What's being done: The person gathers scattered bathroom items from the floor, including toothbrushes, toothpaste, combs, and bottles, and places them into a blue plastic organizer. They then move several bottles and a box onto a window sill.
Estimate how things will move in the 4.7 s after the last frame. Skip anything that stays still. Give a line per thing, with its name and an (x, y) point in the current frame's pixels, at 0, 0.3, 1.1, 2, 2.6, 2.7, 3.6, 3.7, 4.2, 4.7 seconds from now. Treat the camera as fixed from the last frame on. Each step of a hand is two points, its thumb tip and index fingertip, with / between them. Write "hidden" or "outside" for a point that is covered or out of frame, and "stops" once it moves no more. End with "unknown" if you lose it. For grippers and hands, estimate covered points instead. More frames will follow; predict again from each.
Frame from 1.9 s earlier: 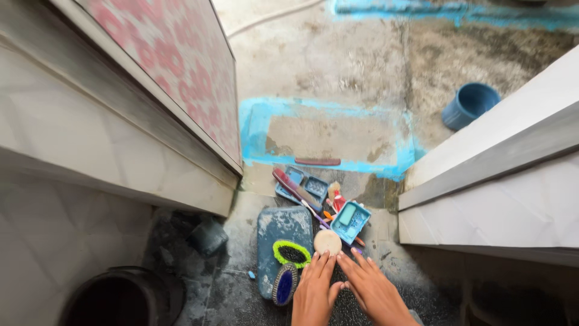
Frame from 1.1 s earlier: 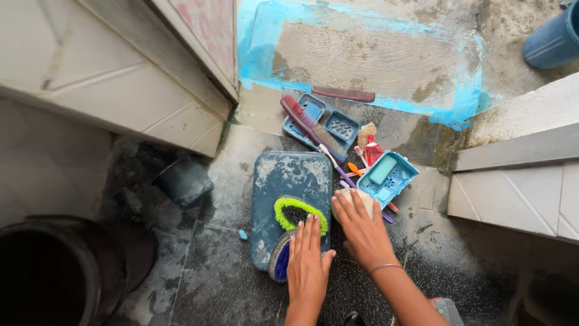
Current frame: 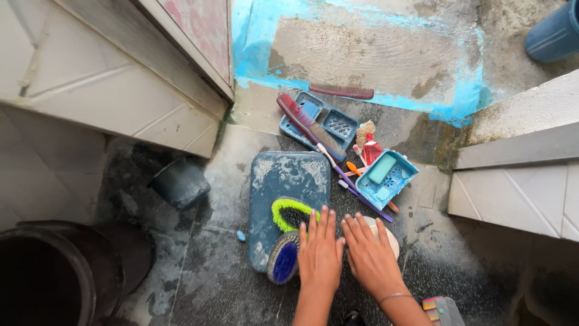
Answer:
stacked red and blue combs: (310, 127) (310, 127) (310, 127) (310, 127) (310, 127) (310, 127) (325, 14) (325, 13) outside outside
maroon comb: (341, 91) (341, 91) (341, 91) (341, 91) (341, 91) (341, 91) (341, 91) (345, 14) (349, 7) (348, 16)
left hand: (343, 238)/(331, 211) (324, 229)/(308, 200) (336, 226)/(327, 198) (312, 228)/(304, 206) (340, 184)/(327, 157) (353, 164)/(337, 139) (335, 68)/(308, 59) (335, 66)/(309, 57) (334, 59)/(318, 58) (339, 57)/(330, 56)
right hand: (350, 247)/(345, 218) (361, 235)/(356, 205) (406, 234)/(397, 197) (384, 229)/(388, 199) (430, 178)/(431, 151) (427, 154)/(428, 127) (373, 58)/(373, 49) (375, 53)/(373, 48) (375, 52)/(379, 46) (377, 62)/(382, 57)

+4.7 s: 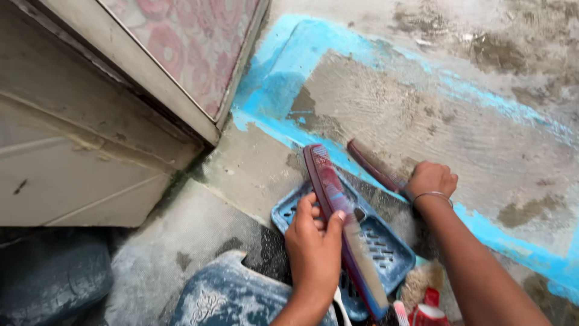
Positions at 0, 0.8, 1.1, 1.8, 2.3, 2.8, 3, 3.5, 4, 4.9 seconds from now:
stacked red and blue combs: (346, 226) outside outside hidden hidden hidden hidden hidden hidden hidden
maroon comb: (383, 168) outside outside outside hidden hidden hidden hidden hidden hidden
left hand: (338, 214)/(323, 199) outside outside unknown
right hand: (409, 183)/(420, 178) outside outside outside unknown

